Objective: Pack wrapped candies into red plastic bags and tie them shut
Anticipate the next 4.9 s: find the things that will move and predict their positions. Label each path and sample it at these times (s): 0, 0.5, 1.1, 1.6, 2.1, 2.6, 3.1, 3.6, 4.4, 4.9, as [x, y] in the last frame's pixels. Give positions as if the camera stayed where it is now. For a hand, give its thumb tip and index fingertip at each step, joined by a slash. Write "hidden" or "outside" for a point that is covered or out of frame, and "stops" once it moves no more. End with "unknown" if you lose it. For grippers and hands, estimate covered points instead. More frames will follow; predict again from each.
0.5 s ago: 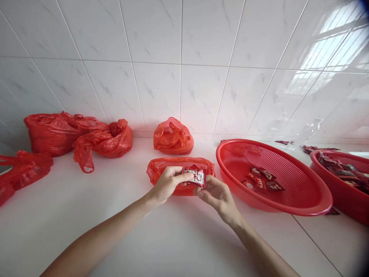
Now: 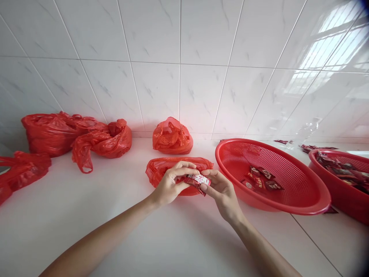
red and white wrapped candy: [198, 181] [198, 179] [199, 181] [199, 181] [198, 177] [179, 181] [165, 184] hidden hidden hidden
red plastic bag with candies: [179, 175] [179, 175] [179, 175] [179, 175] [179, 175] [179, 175] [179, 175] [179, 178] [164, 182] [164, 191]
left hand: [194, 181]/[199, 174] [198, 179]/[201, 178] [192, 171]/[197, 175] [193, 172]/[198, 176] [190, 168]/[193, 171] [173, 169]/[178, 173] [164, 186]/[165, 186] [170, 176]/[174, 173] [135, 172]/[141, 173] [166, 143]/[169, 133]
right hand: [204, 184]/[203, 175] [203, 186]/[203, 176] [203, 187]/[203, 177] [203, 188]/[203, 177] [205, 184]/[205, 174] [207, 181]/[206, 177] [207, 182]/[204, 168] [206, 182]/[200, 174] [211, 151]/[210, 148] [204, 135]/[203, 130]

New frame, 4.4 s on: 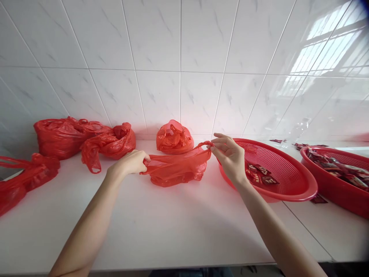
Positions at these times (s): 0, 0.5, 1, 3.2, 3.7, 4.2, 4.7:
red plastic bag with candies: [178, 168] [180, 170] [203, 169] [178, 155] [183, 149] [190, 148] [190, 151]
left hand: [143, 169]/[148, 170] [173, 140]/[175, 132] [206, 137]/[204, 127] [183, 125]/[182, 120] [157, 116]/[154, 112] [167, 126]/[164, 115] [172, 132]/[172, 131]
right hand: [211, 147]/[211, 144] [206, 132]/[205, 128] [205, 140]/[203, 126] [233, 224]/[217, 202] [223, 122]/[219, 133] [220, 120]/[215, 130] [219, 121]/[214, 130]

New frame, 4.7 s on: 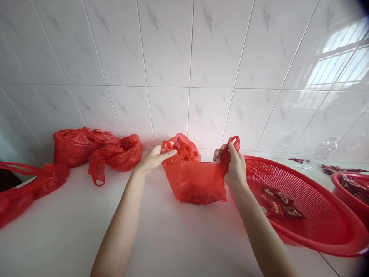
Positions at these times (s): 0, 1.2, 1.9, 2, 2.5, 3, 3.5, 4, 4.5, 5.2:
red plastic bag with candies: [195, 180] [187, 182] [196, 188] [196, 188] [194, 190] [189, 191] [188, 187] [188, 184] [185, 180] [193, 188]
left hand: [177, 150]/[177, 148] [181, 139]/[186, 140] [200, 156]/[208, 156] [201, 156]/[205, 160] [197, 152]/[192, 165] [197, 152]/[197, 162] [195, 152]/[200, 160] [181, 158]/[185, 157] [179, 156]/[182, 152] [198, 153]/[198, 157]
right hand: [229, 141]/[224, 150] [204, 152]/[198, 155] [198, 156]/[198, 163] [198, 158]/[200, 168] [200, 167]/[194, 162] [198, 165]/[200, 161] [199, 162]/[196, 163] [210, 173]/[210, 181] [207, 165]/[207, 172] [188, 183]/[183, 170]

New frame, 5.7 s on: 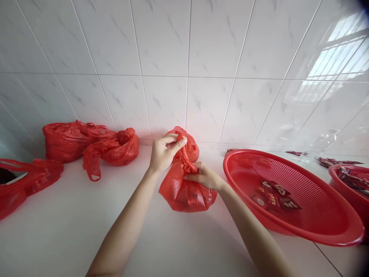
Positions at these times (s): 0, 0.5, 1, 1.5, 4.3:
red plastic bag with candies: [188, 189] [192, 183] [192, 190] [182, 171] hidden
left hand: [187, 141]/[188, 141] [187, 140]/[189, 141] [190, 142]/[191, 143] [194, 147]/[193, 144] [107, 142]/[100, 131]
right hand: [184, 177]/[181, 177] [186, 176]/[183, 171] [181, 182]/[179, 182] [191, 158]/[190, 162] [272, 167]/[263, 161]

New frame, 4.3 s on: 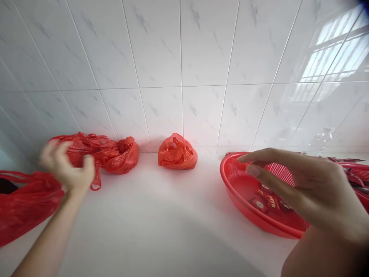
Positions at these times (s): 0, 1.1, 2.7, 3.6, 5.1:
empty red plastic bag: [28, 202] [188, 151] [205, 161] [192, 186] [195, 202]
left hand: [107, 152]/[100, 142] [170, 140]/[169, 134] [184, 167]/[191, 170] [175, 203]/[175, 199] [180, 199]/[177, 201]
right hand: [252, 169]/[246, 164] [216, 166]/[224, 131] [220, 150]/[218, 140] [219, 176]/[211, 157] [207, 213]/[203, 212]

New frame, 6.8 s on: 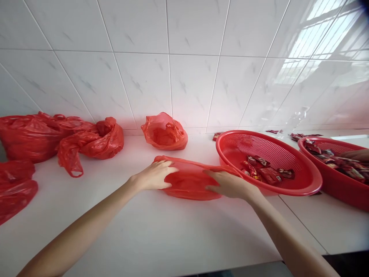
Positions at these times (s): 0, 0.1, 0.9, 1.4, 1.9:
empty red plastic bag: [191, 180] [190, 181] [202, 178] [206, 183] [190, 185]
left hand: [170, 183]/[178, 174] [169, 186]/[178, 174] [188, 183]/[193, 176] [185, 175]/[189, 175] [167, 193]/[181, 180]
right hand: [208, 187]/[204, 175] [208, 188]/[208, 183] [236, 172]/[239, 175] [243, 190]/[234, 173] [208, 188]/[213, 182]

